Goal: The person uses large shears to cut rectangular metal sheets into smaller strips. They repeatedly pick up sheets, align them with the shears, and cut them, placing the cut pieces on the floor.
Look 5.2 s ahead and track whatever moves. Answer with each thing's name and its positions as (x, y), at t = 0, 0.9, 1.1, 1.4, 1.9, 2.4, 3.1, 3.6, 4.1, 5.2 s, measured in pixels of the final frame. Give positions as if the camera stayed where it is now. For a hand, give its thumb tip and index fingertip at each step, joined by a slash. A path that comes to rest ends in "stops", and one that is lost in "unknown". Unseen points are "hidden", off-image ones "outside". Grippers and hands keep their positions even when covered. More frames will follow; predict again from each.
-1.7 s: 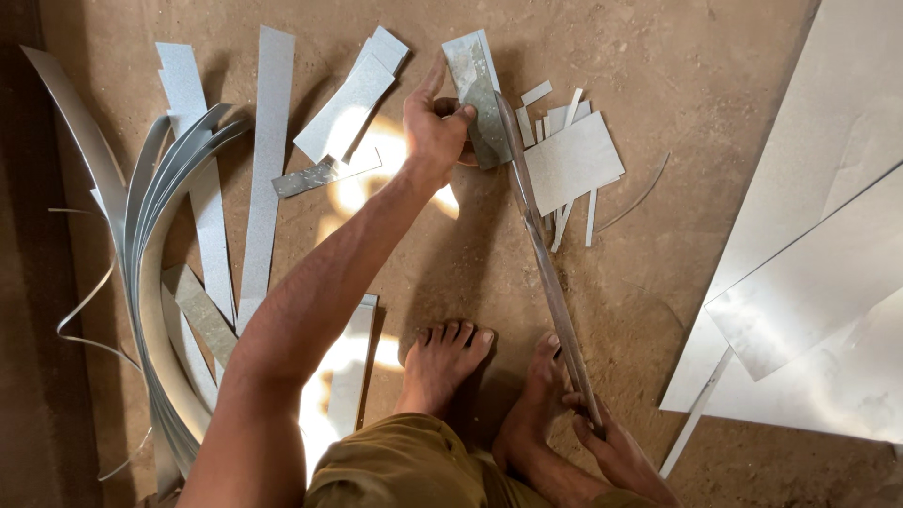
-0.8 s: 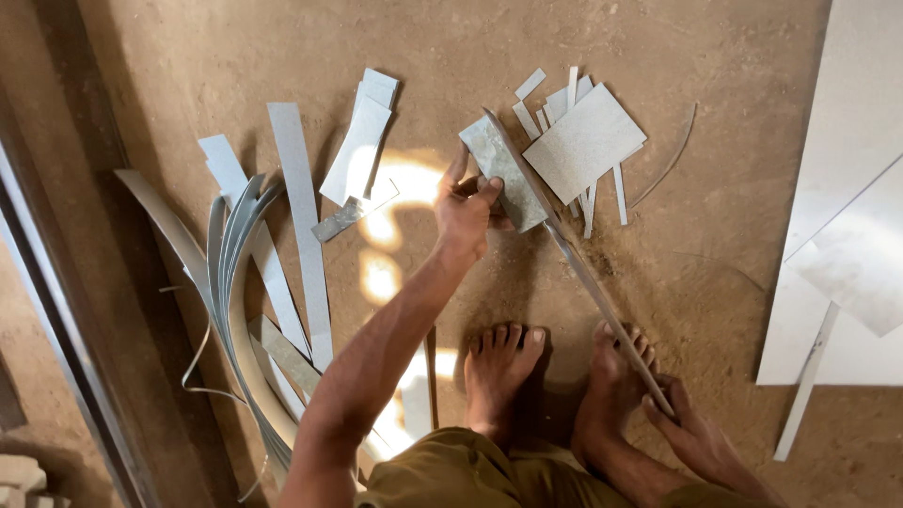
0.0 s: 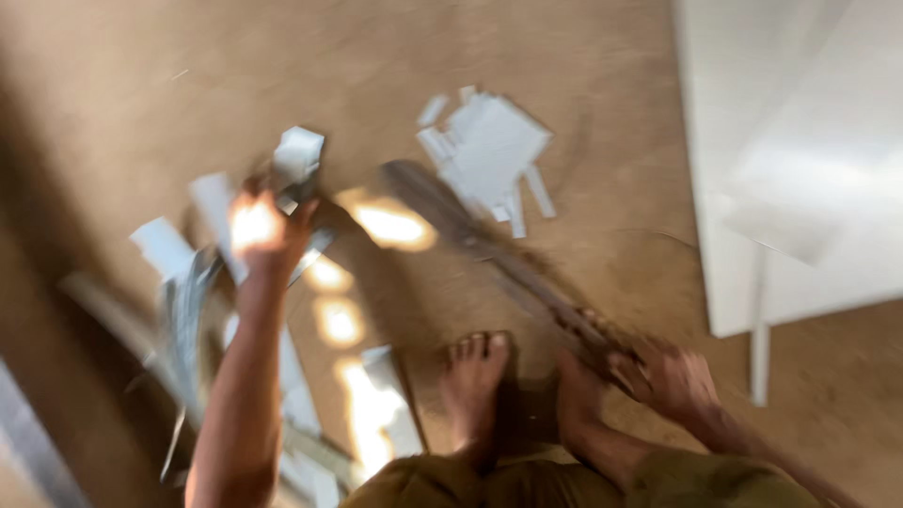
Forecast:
large metal shears: (497, 257) (430, 195) stops
small dark metal template strip: (296, 183) (306, 236) (405, 277) (478, 301) (476, 299) (474, 297) (475, 299) (471, 304) (471, 297) (476, 296)
long rectangular metal sheet: (815, 148) outside (706, 178) (625, 193) (578, 205) (562, 213) (576, 205) (664, 170) (677, 155) (616, 184)
short cut metal strip: (298, 150) (296, 200) stops
left hand: (294, 209)/(274, 184) (330, 243)/(293, 226) (438, 312)/(427, 300) (490, 313)/(445, 282) (467, 309)/(431, 273) (470, 306)/(432, 270) (471, 309)/(436, 274) (469, 309)/(442, 274) (469, 304)/(450, 287) (472, 308)/(436, 268)
right hand: (624, 355)/(636, 346) (783, 218)/(763, 221) (591, 298)/(577, 301) (529, 347)/(531, 318) (519, 330)/(487, 300) (513, 340)/(491, 315) (511, 348)/(490, 319) (511, 346)/(486, 319) (504, 348)/(482, 321) (511, 343)/(489, 313)

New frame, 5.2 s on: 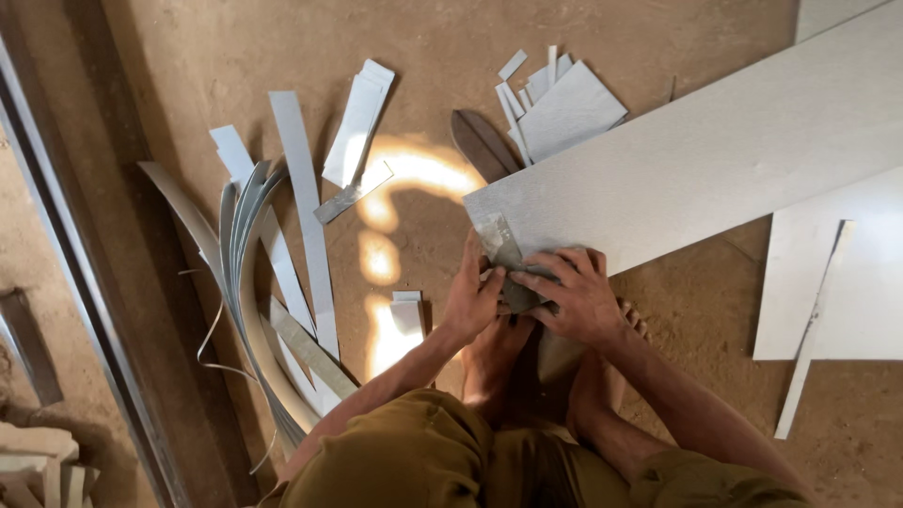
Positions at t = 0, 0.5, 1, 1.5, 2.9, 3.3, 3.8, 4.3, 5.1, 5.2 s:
large metal shears: (487, 148) (487, 148) (487, 148) (487, 148) (487, 148) (487, 148) (487, 148) (487, 148) (613, 284) (611, 279)
small dark metal template strip: (506, 260) (508, 261) (502, 243) (573, 92) (510, 247) (517, 242) (525, 249) (502, 251) (520, 86) (522, 104)
long rectangular metal sheet: (684, 152) (686, 153) (706, 154) (750, 86) (707, 142) (722, 121) (736, 122) (674, 111) (643, 67) (636, 84)
left hand: (499, 271)/(472, 226) (501, 268)/(476, 224) (501, 241)/(484, 198) (560, 64)/outside (502, 249)/(477, 208) (511, 247)/(488, 205) (514, 246)/(507, 213) (495, 254)/(482, 222) (511, 83)/(490, 59) (513, 99)/(485, 64)
right hand: (531, 313)/(516, 278) (526, 316)/(517, 281) (558, 321)/(562, 296) (550, 204)/(541, 171) (539, 306)/(533, 261) (548, 297)/(533, 263) (555, 298)/(536, 266) (545, 299)/(531, 264) (654, 424)/(658, 415) (657, 431)/(658, 423)

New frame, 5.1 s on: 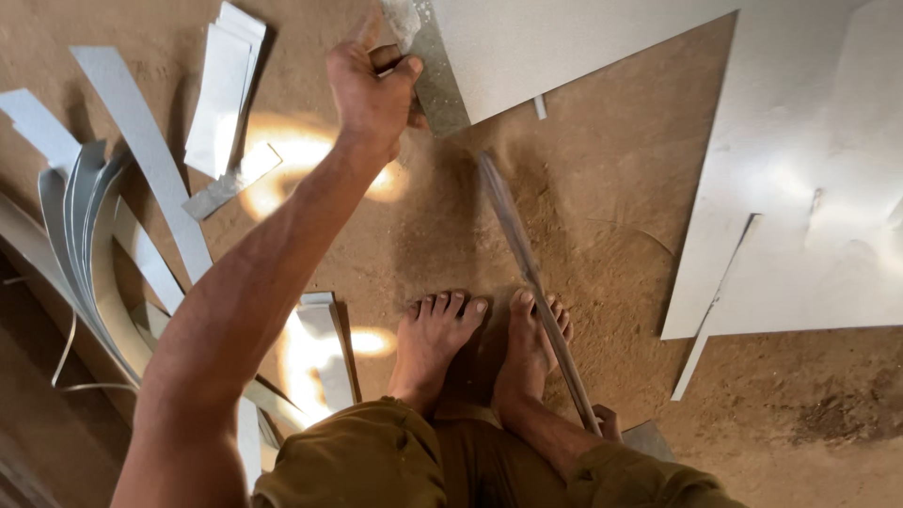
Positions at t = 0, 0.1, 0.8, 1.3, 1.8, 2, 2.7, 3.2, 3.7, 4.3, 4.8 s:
large metal shears: (533, 282) (532, 275) (523, 234) (511, 228) (508, 229) (500, 223) (502, 226) (478, 245) (544, 361) stops
small dark metal template strip: (430, 63) (434, 86) (441, 90) (451, 139) (452, 167) (451, 174) (392, 149) (338, 196) (329, 197) (308, 202) (424, 247)
long rectangular metal sheet: (571, 40) (563, 58) (576, 58) (581, 76) (592, 76) (605, 90) (605, 90) (605, 90) (639, 65) (666, 47) (588, 119)
short cut metal strip: hidden hidden hidden hidden hidden (415, 116) (397, 149) (351, 174) (327, 205) stops
left hand: (418, 62)/(391, 24) (422, 80)/(386, 30) (435, 104)/(392, 45) (437, 133)/(402, 83) (444, 168)/(412, 126) (435, 169)/(413, 137) (375, 141)/(405, 106) (329, 192)/(326, 151) (347, 226)/(314, 191) (306, 224)/(287, 192) (423, 251)/(381, 206)
right hand: (567, 408)/(571, 396) (569, 413)/(571, 402) (581, 397)/(580, 389) (574, 387)/(577, 370) (568, 367)/(572, 364) (562, 356)/(572, 367) (575, 369)/(582, 355) (559, 358)/(574, 342) (525, 175)/(476, 43) (449, 117)/(442, 73) (465, 309)/(432, 230)

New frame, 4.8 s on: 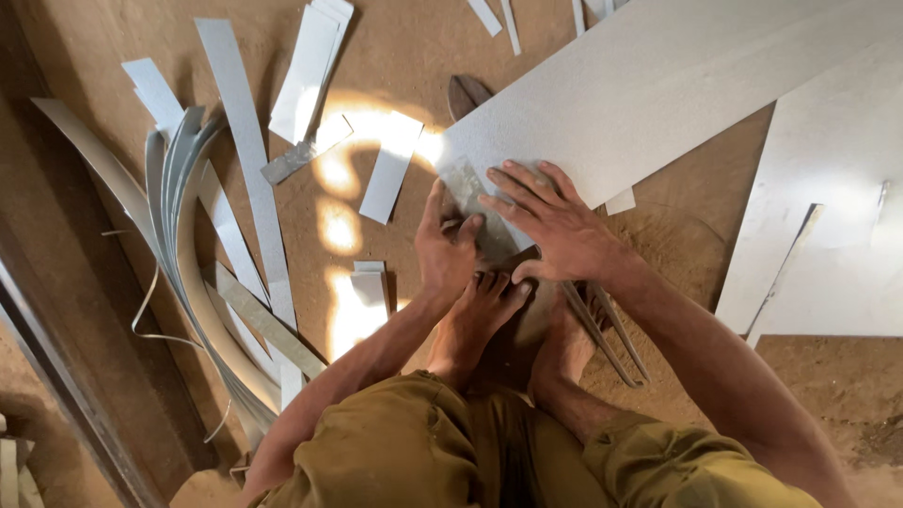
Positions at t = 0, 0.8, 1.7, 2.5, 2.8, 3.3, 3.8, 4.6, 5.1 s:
large metal shears: (581, 303) (581, 303) (575, 234) (563, 221) (552, 208) (550, 203) (551, 199) (587, 305) (587, 305)
small dark metal template strip: (480, 212) (484, 209) (503, 82) (501, 73) (507, 130) (507, 152) (438, 129) (397, 167) (389, 175)
long rectangular metal sheet: (649, 92) (642, 101) (618, 58) (623, 49) (648, 58) (659, 69) (659, 69) (687, 49) (634, 78)
short cut metal strip: hidden hidden hidden hidden hidden (486, 89) (457, 114) (382, 159) (382, 159)
left hand: (477, 216)/(441, 171) (478, 214)/(443, 170) (487, 72)/(458, 20) (495, 76)/(463, 28) (496, 129)/(465, 82) (490, 148)/(462, 109) (423, 118)/(455, 81) (408, 193)/(378, 153) (389, 175)/(388, 166)
right hand: (514, 276)/(489, 195) (522, 259)/(500, 223) (573, 310)/(574, 303) (606, 368)/(613, 376) (609, 366)/(611, 354) (600, 338)/(610, 349) (625, 354)/(636, 328) (563, 149)/(549, 39) (522, 42)/(517, 6)

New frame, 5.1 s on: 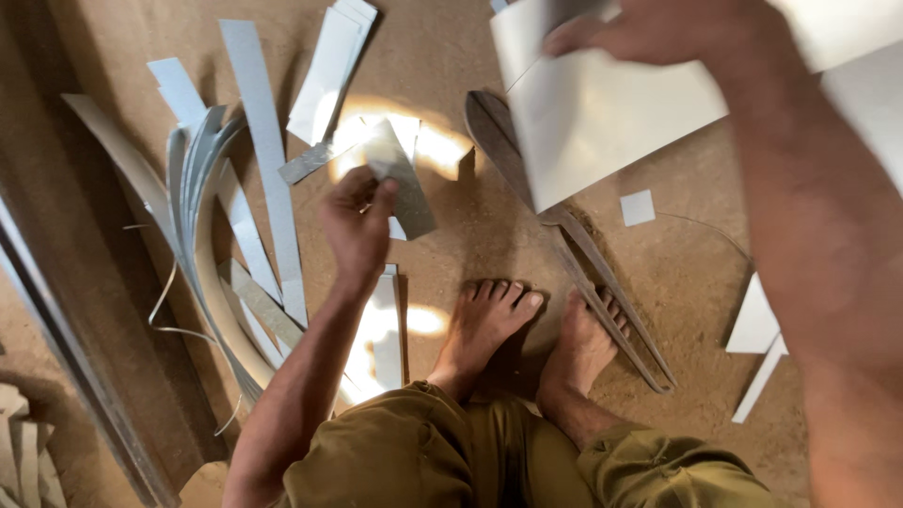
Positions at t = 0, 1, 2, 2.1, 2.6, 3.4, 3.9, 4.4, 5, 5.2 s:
large metal shears: (562, 229) (562, 229) (562, 229) (562, 229) (555, 225) (584, 250) (580, 222) (570, 215) (562, 205) (560, 201)
small dark metal template strip: (401, 181) (491, 192) (490, 187) (489, 183) (525, 91) (511, 84) (513, 86) (509, 83) (518, 140) (520, 157)
long rectangular metal sheet: (656, 92) (654, 90) (651, 102) (644, 100) (631, 56) (633, 57) (640, 48) (642, 34) (667, 38) (685, 60)
left hand: (400, 181)/(400, 172) (480, 196)/(449, 157) (481, 192)/(448, 146) (483, 196)/(447, 146) (512, 76)/(470, 14) (495, 81)/(457, 19) (502, 90)/(464, 30) (504, 85)/(469, 33) (506, 141)/(468, 97) (508, 160)/(474, 116)
right hand: (541, 51)/(536, 12) (518, 268)/(502, 191) (528, 241)/(510, 211) (538, 258)/(532, 215) (610, 339)/(651, 308) (621, 382)/(621, 366) (615, 356)/(627, 345) (601, 337)/(604, 335) (591, 311)/(599, 321) (592, 303)/(599, 313)

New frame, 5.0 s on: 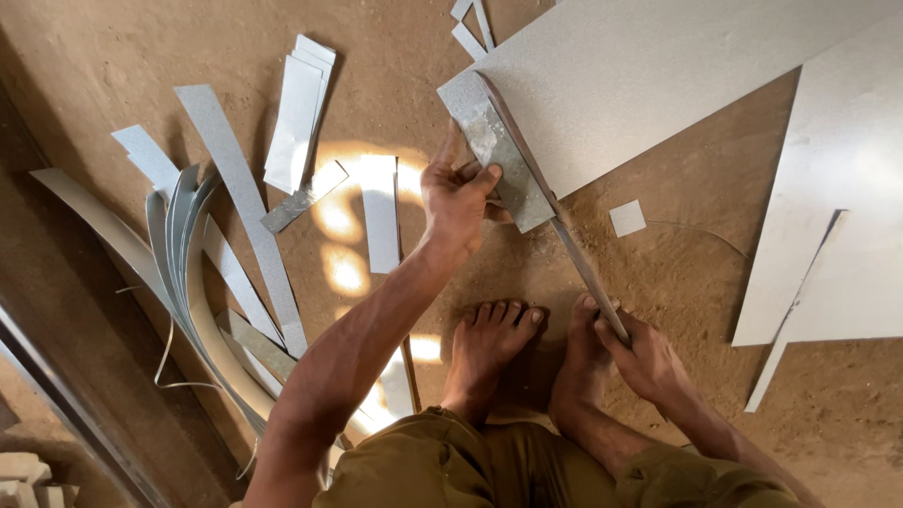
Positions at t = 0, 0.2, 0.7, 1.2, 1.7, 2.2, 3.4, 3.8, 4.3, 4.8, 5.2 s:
large metal shears: (557, 223) (556, 222) (557, 222) (561, 214) (539, 234) (539, 234) (539, 234) (539, 234) (560, 250) (586, 256) (579, 242)
small dark metal template strip: (505, 167) (510, 182) (385, 107) (451, 138) (364, 211) (379, 206) (478, 222) (478, 224) (489, 147) (489, 118) (493, 115)
long rectangular metal sheet: (649, 73) (670, 95) (670, 95) (670, 95) (670, 95) (665, 72) (641, 131) (643, 135) (610, 122) (596, 93) (613, 93)
short cut metal strip: hidden (478, 136) (410, 61) (465, 134) (381, 216) stops
left hand: (494, 170)/(449, 127) (498, 188)/(458, 144) (373, 104)/(393, 36) (440, 126)/(468, 92) (366, 224)/(354, 196) (391, 230)/(355, 204) (468, 230)/(428, 196) (470, 232)/(441, 187) (476, 146)/(437, 94) (468, 107)/(436, 54) (483, 119)/(438, 66)
right hand: (599, 323)/(607, 329) (599, 315)/(606, 321) (601, 327)/(606, 308) (606, 318)/(618, 333) (589, 289)/(621, 265) (604, 118)/(602, 17) (523, 269)/(494, 244) (525, 272)/(501, 243) (613, 371)/(643, 357) (633, 415)/(636, 393) (639, 404)/(645, 388)

